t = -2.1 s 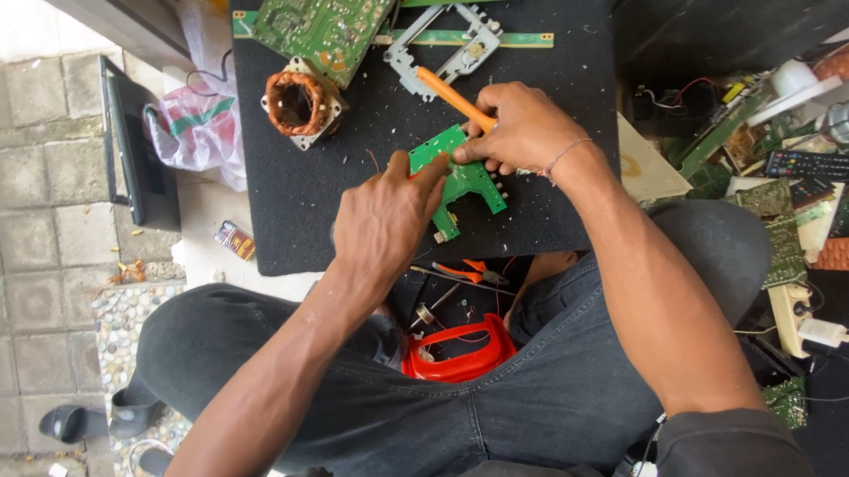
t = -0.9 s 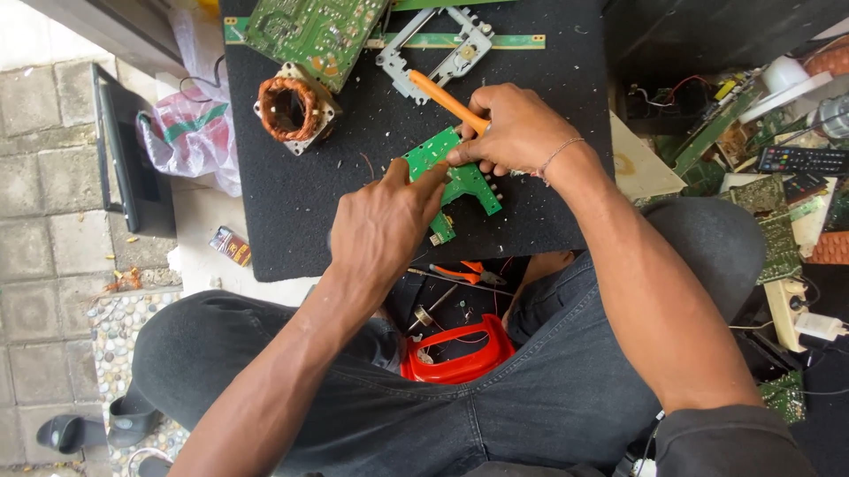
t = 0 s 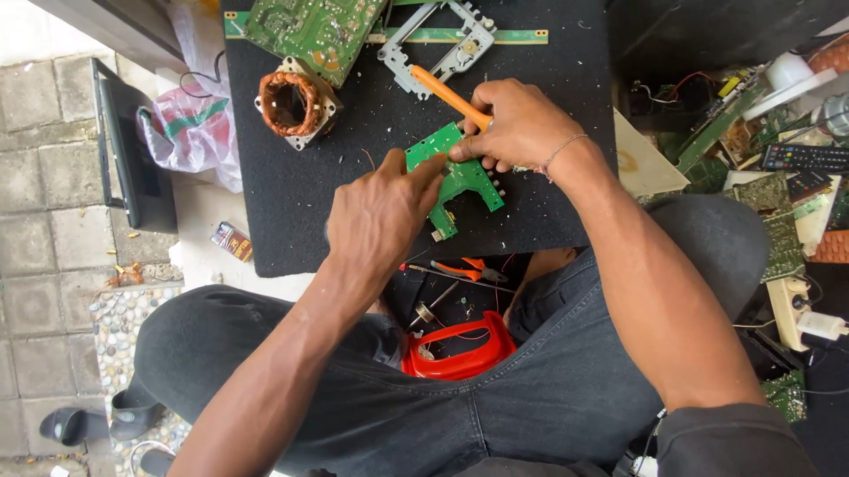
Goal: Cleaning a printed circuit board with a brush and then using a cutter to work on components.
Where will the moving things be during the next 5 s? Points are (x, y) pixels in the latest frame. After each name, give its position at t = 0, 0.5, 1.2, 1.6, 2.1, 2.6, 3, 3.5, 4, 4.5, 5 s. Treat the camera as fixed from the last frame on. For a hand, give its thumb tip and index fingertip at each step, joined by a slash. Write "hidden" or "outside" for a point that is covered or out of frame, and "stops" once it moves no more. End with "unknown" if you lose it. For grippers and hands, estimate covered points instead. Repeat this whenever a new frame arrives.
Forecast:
small green circuit board: (458, 178) (458, 180) (451, 180) (445, 180) (442, 183) (440, 179) (451, 184) (460, 189) (455, 186) stops
orange-handled brush: (478, 117) (479, 120) (477, 110) (463, 110) (515, 117) (475, 122) (485, 130) stops
red cutter knife: (405, 179) (393, 166) (393, 158) (391, 165) (391, 165) (391, 187) (396, 176) (417, 175) (409, 182) (406, 187) (403, 188)
left hand: (436, 181)/(435, 158) (425, 148)/(416, 130) (413, 173)/(377, 138) (407, 174)/(369, 148) (404, 181)/(384, 156) (405, 204)/(384, 186) (416, 174)/(397, 175) (423, 173)/(432, 141) (421, 174)/(431, 152) (419, 176)/(427, 164) (417, 173)/(423, 160)
right hand: (458, 160)/(474, 140) (458, 163)/(475, 142) (459, 133)/(459, 118) (453, 129)/(446, 115) (490, 120)/(501, 124) (457, 152)/(465, 136) (465, 162)/(479, 142) (456, 155)/(481, 142) (452, 158)/(481, 141) (447, 160)/(488, 141) (446, 161)/(486, 141)

